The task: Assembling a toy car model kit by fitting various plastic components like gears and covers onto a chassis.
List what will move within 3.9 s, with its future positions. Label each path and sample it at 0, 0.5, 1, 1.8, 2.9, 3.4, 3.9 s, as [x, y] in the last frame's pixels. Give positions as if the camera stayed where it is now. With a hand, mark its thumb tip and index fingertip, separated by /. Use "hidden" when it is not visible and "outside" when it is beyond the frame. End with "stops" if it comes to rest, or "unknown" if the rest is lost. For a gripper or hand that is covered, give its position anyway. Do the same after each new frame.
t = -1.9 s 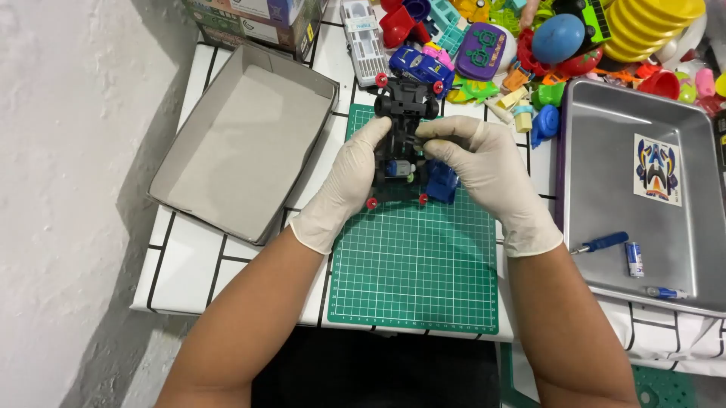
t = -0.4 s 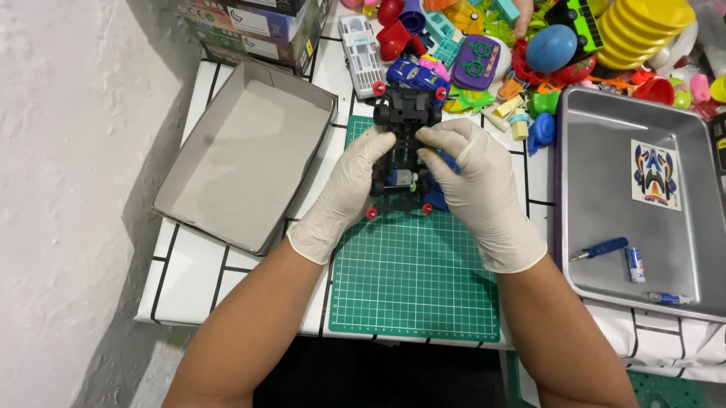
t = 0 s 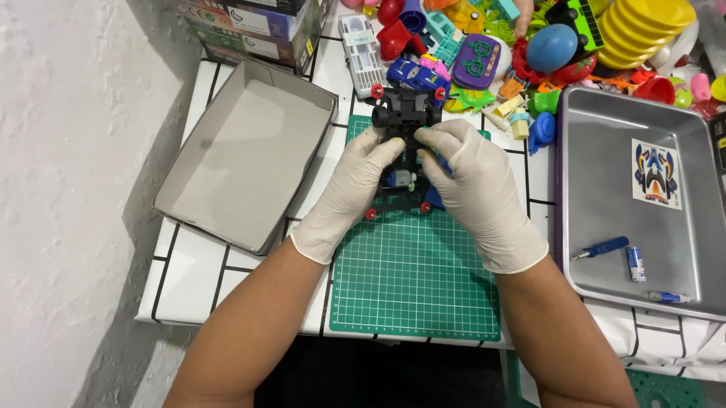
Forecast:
black toy car chassis with red rollers: [404, 151] [402, 150] [406, 154] [404, 153] [384, 169] [394, 177] [379, 140]
blue toy car body shell: [437, 188] [437, 188] [437, 188] [437, 188] [439, 188] [447, 183] [468, 147]
left hand: [410, 142]/[415, 119] [407, 138]/[412, 120] [408, 149]/[415, 130] [393, 134]/[407, 130] [388, 164]/[374, 165] [397, 164]/[376, 148] [459, 195]/[447, 148]
right hand: [423, 148]/[418, 133] [422, 149]/[420, 138] [426, 146]/[419, 140] [412, 151]/[411, 142] [428, 171]/[427, 159] [444, 157]/[436, 141] [492, 115]/[508, 86]

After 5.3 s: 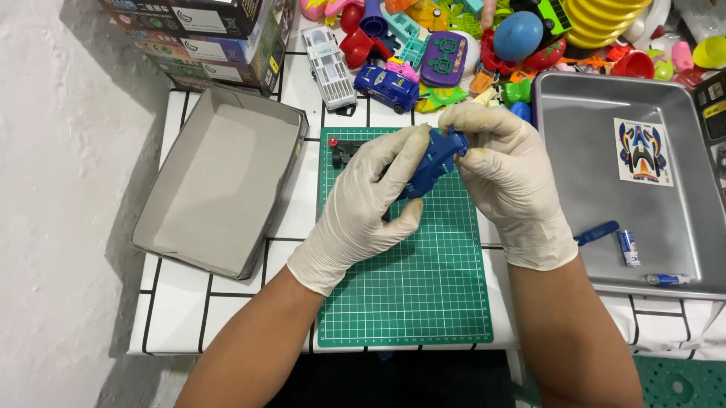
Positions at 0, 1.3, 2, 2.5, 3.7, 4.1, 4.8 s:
black toy car chassis with red rollers: [346, 155] [346, 155] [346, 155] [346, 155] [346, 155] [365, 189] [372, 160]
blue toy car body shell: [430, 165] [434, 168] [433, 166] [431, 170] [385, 139] [407, 149] [406, 139]
left hand: [418, 192]/[424, 129] [421, 192]/[431, 141] [423, 186]/[428, 139] [426, 192]/[427, 146] [391, 150]/[372, 113] [352, 157]/[336, 144] [360, 146]/[347, 117]
right hand: [460, 155]/[462, 118] [467, 161]/[464, 131] [470, 161]/[460, 132] [470, 163]/[455, 138] [374, 180]/[397, 119] [404, 156]/[412, 123] [405, 155]/[409, 113]

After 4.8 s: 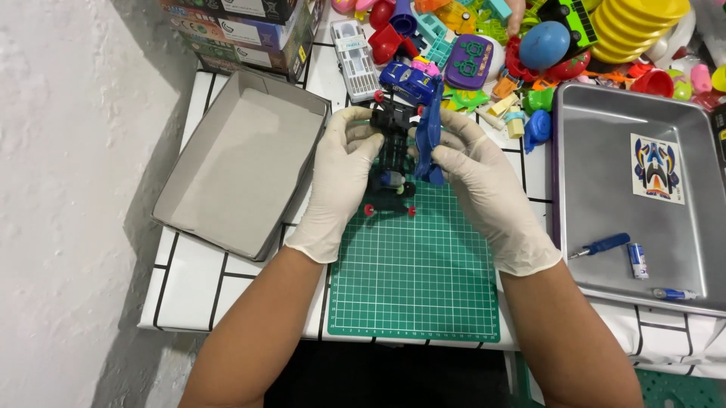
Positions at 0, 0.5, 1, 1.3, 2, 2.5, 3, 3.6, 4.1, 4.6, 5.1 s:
black toy car chassis with red rollers: [392, 153] [397, 144] [380, 135] [383, 137] [384, 139] [390, 140] [386, 143] [384, 146] [383, 146] [373, 136] [360, 134]
blue toy car body shell: [430, 134] [433, 131] [405, 141] [407, 139] [407, 135] [406, 135] [389, 135] [389, 138] [388, 139] [376, 129] [366, 127]
left hand: [381, 139]/[371, 109] [391, 127]/[394, 110] [385, 118]/[384, 88] [394, 124]/[392, 88] [401, 129]/[397, 91] [400, 132]/[397, 97] [370, 126]/[380, 114] [377, 121]/[386, 116] [396, 125]/[380, 116] [385, 117]/[380, 105] [369, 114]/[372, 105]
right hand: [428, 148]/[433, 109] [430, 156]/[440, 102] [400, 178]/[417, 121] [401, 173]/[419, 118] [402, 170]/[420, 117] [398, 170]/[420, 122] [406, 184]/[410, 130] [408, 165]/[405, 143] [406, 167]/[401, 146] [444, 132]/[436, 121] [410, 175]/[409, 167]

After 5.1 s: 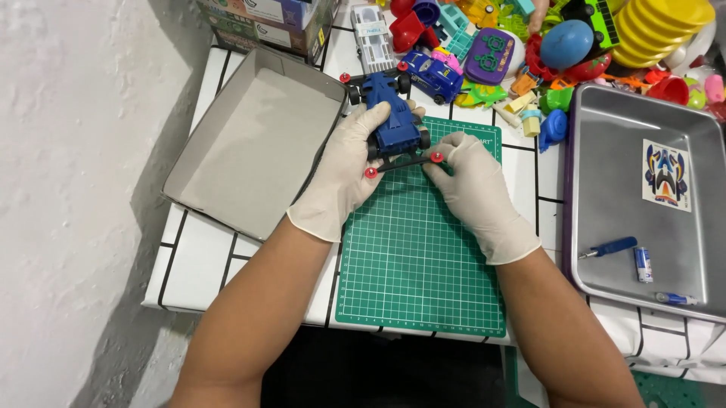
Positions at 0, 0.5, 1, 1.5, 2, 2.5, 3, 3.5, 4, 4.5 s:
black toy car chassis with red rollers: [390, 120] [376, 112] [386, 124] [388, 128] [390, 132] stops
blue toy car body shell: [391, 114] [377, 105] [388, 116] [392, 121] [396, 124] stops
left hand: [397, 101]/[399, 92] [376, 89]/[375, 82] [393, 99]/[392, 96] [392, 104]/[396, 106] [396, 107]/[400, 104] [400, 105]/[401, 108] [398, 108]/[401, 108] [395, 111]/[400, 110] [395, 111]/[400, 107] [398, 106]/[399, 107]
right hand: [428, 167]/[427, 159] [403, 164]/[401, 167] [400, 169]/[399, 169] [404, 160]/[406, 170] [421, 151]/[415, 143] [412, 152]/[396, 159] [429, 147]/[404, 141] [418, 147]/[401, 151] [411, 158]/[399, 155] [421, 157]/[406, 153]

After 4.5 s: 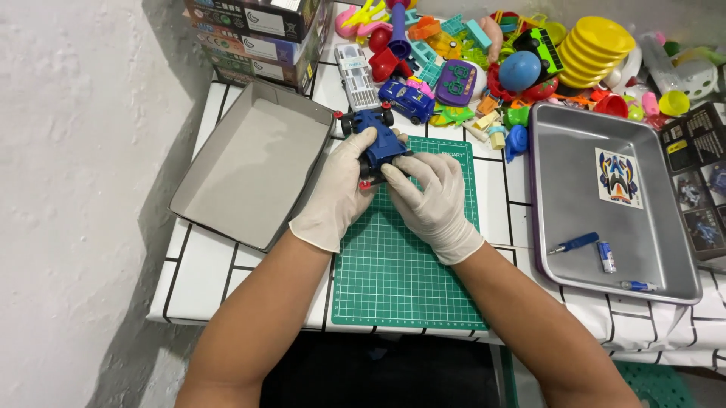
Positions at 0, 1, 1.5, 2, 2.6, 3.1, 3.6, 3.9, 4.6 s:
black toy car chassis with red rollers: [375, 144] [421, 212] [421, 219] [424, 226] [423, 222] [424, 223] [424, 222] [423, 224] [302, 155]
blue toy car body shell: [379, 138] [422, 207] [421, 214] [424, 220] [423, 217] [424, 218] [424, 219] [423, 222] [302, 152]
shallow gray cardboard box: [254, 163] [254, 163] [254, 163] [281, 178] [289, 189] stops
left hand: [377, 125]/[378, 126] [435, 207]/[415, 186] [387, 220]/[375, 194] [331, 230]/[329, 223] [359, 245]/[344, 219] [408, 273]/[394, 210] [407, 269]/[397, 212] [407, 267]/[394, 222] [287, 214]/[273, 152]
right hand: [400, 167]/[386, 162] [416, 268]/[447, 207] [420, 263]/[442, 218] [421, 273]/[450, 219] [415, 273]/[453, 219] [414, 277]/[447, 222] [420, 275]/[445, 223] [421, 273]/[442, 223] [304, 212]/[329, 155]

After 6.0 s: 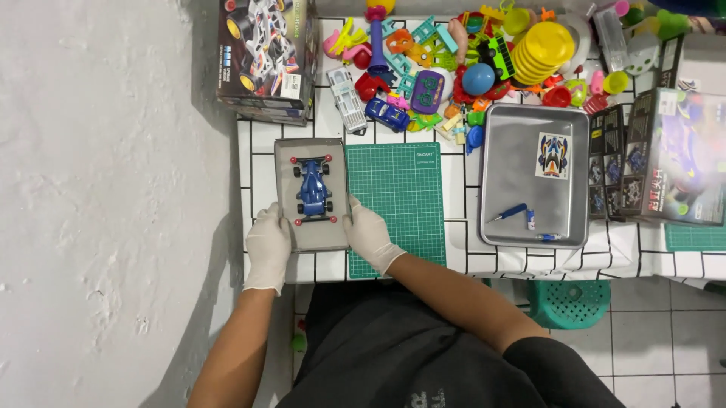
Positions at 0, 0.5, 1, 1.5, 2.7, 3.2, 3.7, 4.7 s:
black toy car chassis with red rollers: [313, 189] [395, 201] [396, 206] [396, 206] [396, 206] [396, 206] [396, 206] [622, 238]
blue toy car body shell: [313, 188] [395, 200] [398, 205] [398, 205] [398, 205] [398, 205] [398, 205] [626, 236]
shallow gray cardboard box: [312, 195] [395, 203] [394, 205] [394, 205] [394, 205] [394, 205] [397, 200] [629, 237]
colorful sticker sheet: [552, 155] [552, 155] [552, 155] [559, 153] [469, 183] [412, 195] [410, 194] [643, 240]
left hand: [282, 223]/[279, 210] [367, 228]/[361, 214] [512, 193]/[515, 158] [539, 181]/[556, 126] [474, 197]/[436, 154] [402, 200]/[394, 182] [367, 212]/[363, 202] [610, 223]/[607, 207]
right hand: [343, 219]/[349, 200] [430, 226]/[432, 207] [536, 201]/[552, 179] [542, 199]/[559, 168] [478, 199]/[480, 187] [431, 216]/[432, 201] [430, 216]/[435, 227] [653, 282]/[644, 280]

